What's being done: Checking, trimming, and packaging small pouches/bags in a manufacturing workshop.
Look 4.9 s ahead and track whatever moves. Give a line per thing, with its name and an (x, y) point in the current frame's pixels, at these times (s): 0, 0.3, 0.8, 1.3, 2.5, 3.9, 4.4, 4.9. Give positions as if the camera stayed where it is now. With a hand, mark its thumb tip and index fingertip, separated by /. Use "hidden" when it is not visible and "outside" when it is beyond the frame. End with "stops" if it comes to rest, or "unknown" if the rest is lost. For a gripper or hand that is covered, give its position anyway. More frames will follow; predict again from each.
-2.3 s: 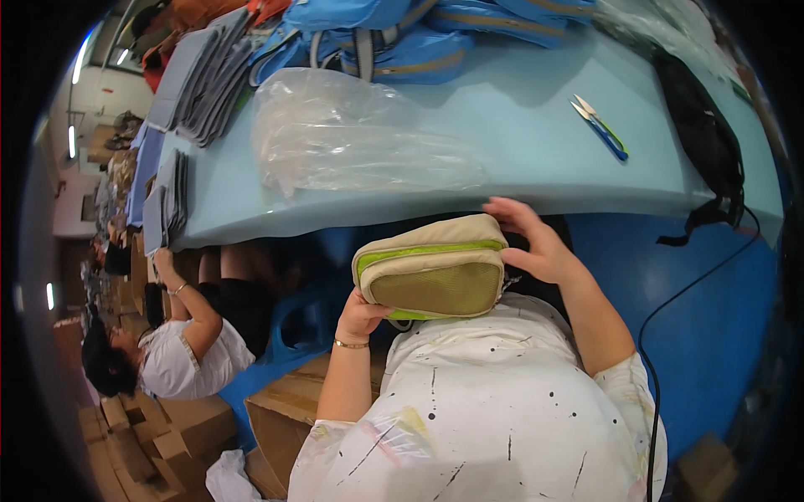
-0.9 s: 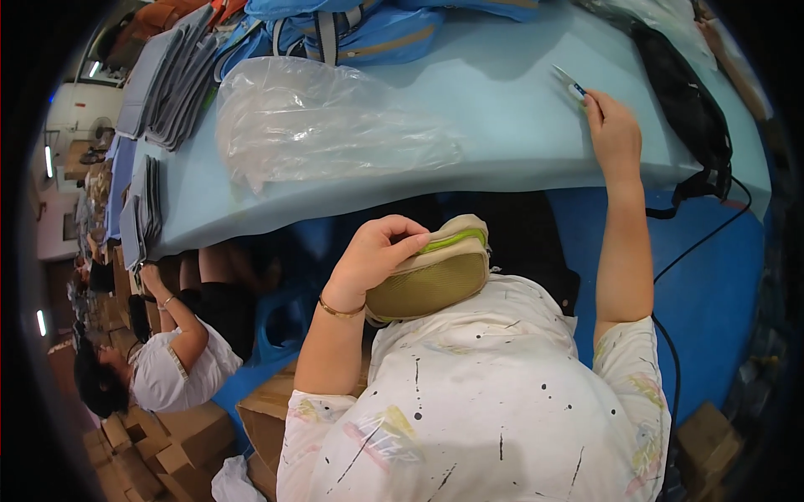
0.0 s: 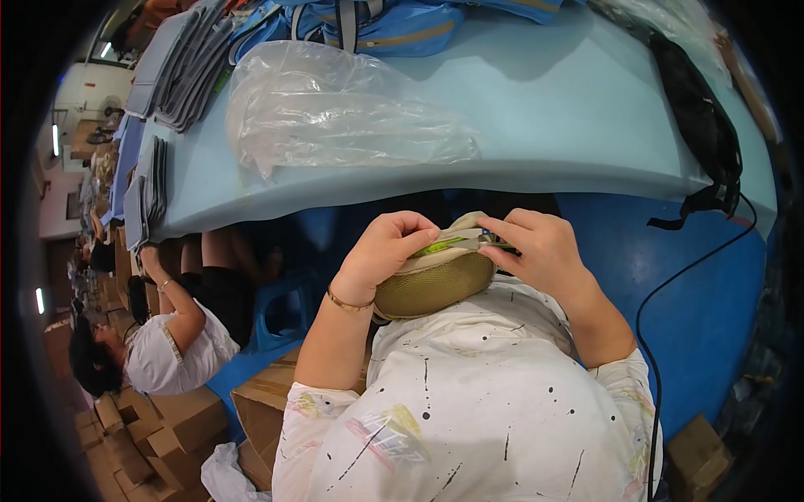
blue and green thread snips: (487, 238) (485, 237) (490, 237) (488, 239) (495, 228) (477, 215) (493, 221) (482, 268)
left hand: (434, 232)/(439, 237) (436, 233)/(439, 236) (436, 234)/(438, 235) (438, 232)/(439, 239) (443, 231)/(444, 238) (442, 250)/(444, 246) (439, 246)/(437, 243) (440, 258)/(440, 253)
right hand: (490, 249)/(483, 220) (488, 247)/(485, 220) (488, 255)/(488, 223) (486, 255)/(491, 224) (490, 243)/(486, 223) (470, 228)/(476, 215) (494, 236)/(499, 206) (489, 280)/(488, 254)

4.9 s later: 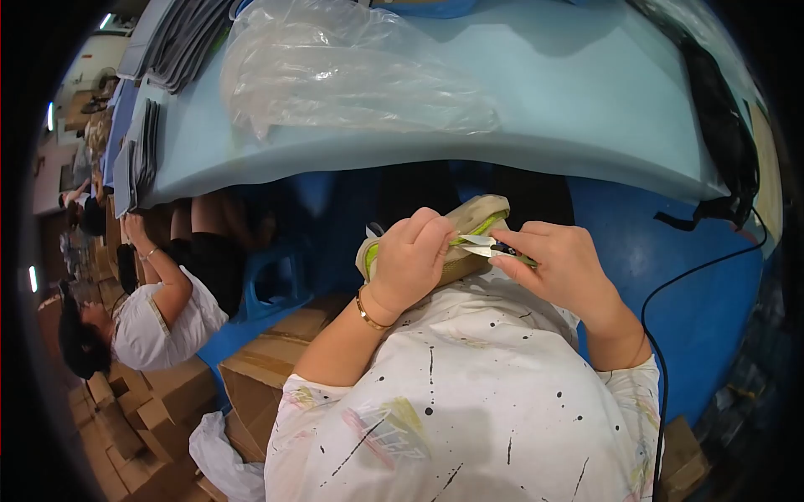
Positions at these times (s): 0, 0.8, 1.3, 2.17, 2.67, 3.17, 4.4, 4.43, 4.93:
beige pouch with lime-green zipper: (450, 243) (452, 247) (447, 249) (441, 255) (444, 250) (442, 244) (362, 211) (362, 211) (363, 200)
blue and green thread snips: (495, 248) (496, 253) (507, 208) (527, 222) (528, 204) (531, 197) (631, 92) (631, 92) (636, 97)
left hand: (447, 233)/(448, 228) (454, 242)/(456, 235) (427, 226)/(424, 225) (387, 269)/(387, 255) (377, 245)/(387, 249) (356, 248)/(379, 228) (320, 267)/(331, 233) (319, 266)/(331, 232) (321, 259)/(337, 224)
right hand: (500, 262)/(500, 234) (502, 263)/(502, 243) (501, 231)/(504, 202) (510, 250)/(515, 214) (508, 226)/(515, 199) (512, 217)/(520, 191) (628, 95)/(642, 81) (629, 96)/(644, 82) (492, 263)/(486, 244)

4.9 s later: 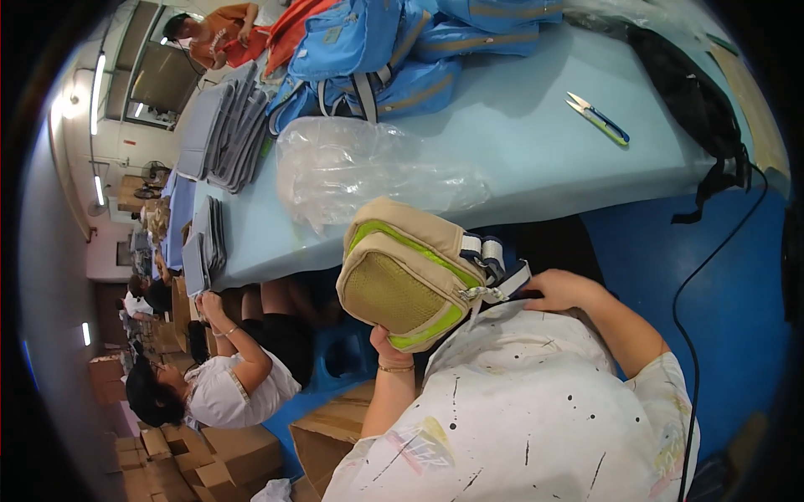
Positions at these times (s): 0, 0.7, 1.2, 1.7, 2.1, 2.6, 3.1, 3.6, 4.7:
beige pouch with lime-green zipper: (410, 275) (487, 236) (514, 233) (508, 205) (515, 192) (504, 180) (499, 182) (491, 189) (451, 252)
left hand: (380, 326)/(391, 297) (462, 307)/(449, 274) (429, 259)/(445, 246) (464, 275)/(442, 235) (467, 251)/(455, 213) (467, 241)/(462, 206) (436, 228)/(450, 198) (460, 283)/(419, 253) (415, 316)/(443, 292)
right hand: (526, 309)/(521, 294) (536, 261)/(525, 235) (579, 234)/(567, 223) (576, 206)/(554, 201) (573, 196)/(546, 192) (569, 189)/(545, 182) (567, 187)/(542, 181) (537, 216)/(552, 181) (444, 350)/(413, 315)

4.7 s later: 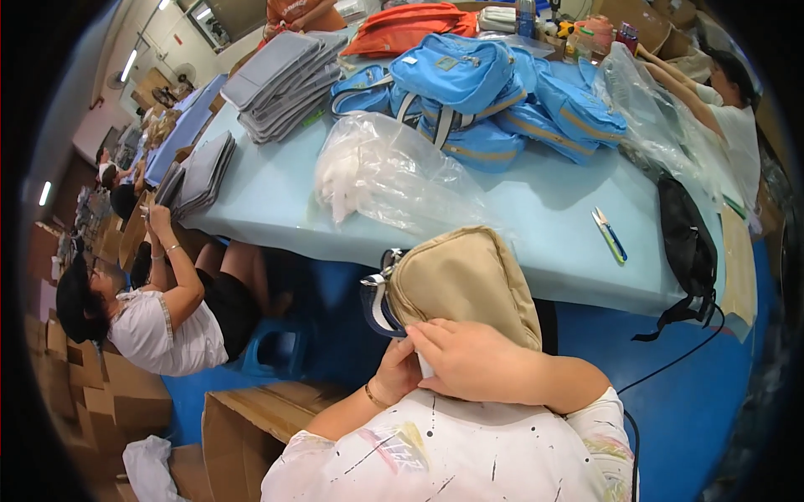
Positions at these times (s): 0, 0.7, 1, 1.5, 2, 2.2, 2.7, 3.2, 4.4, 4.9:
beige pouch with lime-green zipper: (462, 291) (259, 57) (325, 75) (320, 134) (321, 139) (320, 86) (206, 384) (231, 336) (343, 164) (343, 164)
clear plastic bag: (402, 179) (402, 179) (402, 179) (402, 179) (402, 179) (402, 179) (402, 179) (402, 179) (433, 198) (437, 195)
small blue pouch with striped strap: (362, 92) (362, 92) (362, 92) (362, 92) (362, 92) (362, 92) (362, 92) (362, 92) (365, 99) (367, 109)
left hand: (403, 335)/(433, 323) (255, 94)/(231, 70) (316, 92)/(305, 84) (349, 125)/(343, 114) (354, 125)/(348, 114) (317, 104)/(309, 95) (188, 378)/(180, 351) (214, 337)/(211, 311) (337, 98)/(330, 106) (344, 101)/(344, 108)
right hand: (428, 372)/(415, 331) (546, 247)/(546, 240) (544, 257)/(545, 246) (544, 263)/(545, 250) (547, 265)/(547, 254) (553, 260)/(552, 250) (555, 243)/(554, 229) (548, 249)/(546, 237) (548, 273)/(553, 259) (548, 275)/(552, 262)

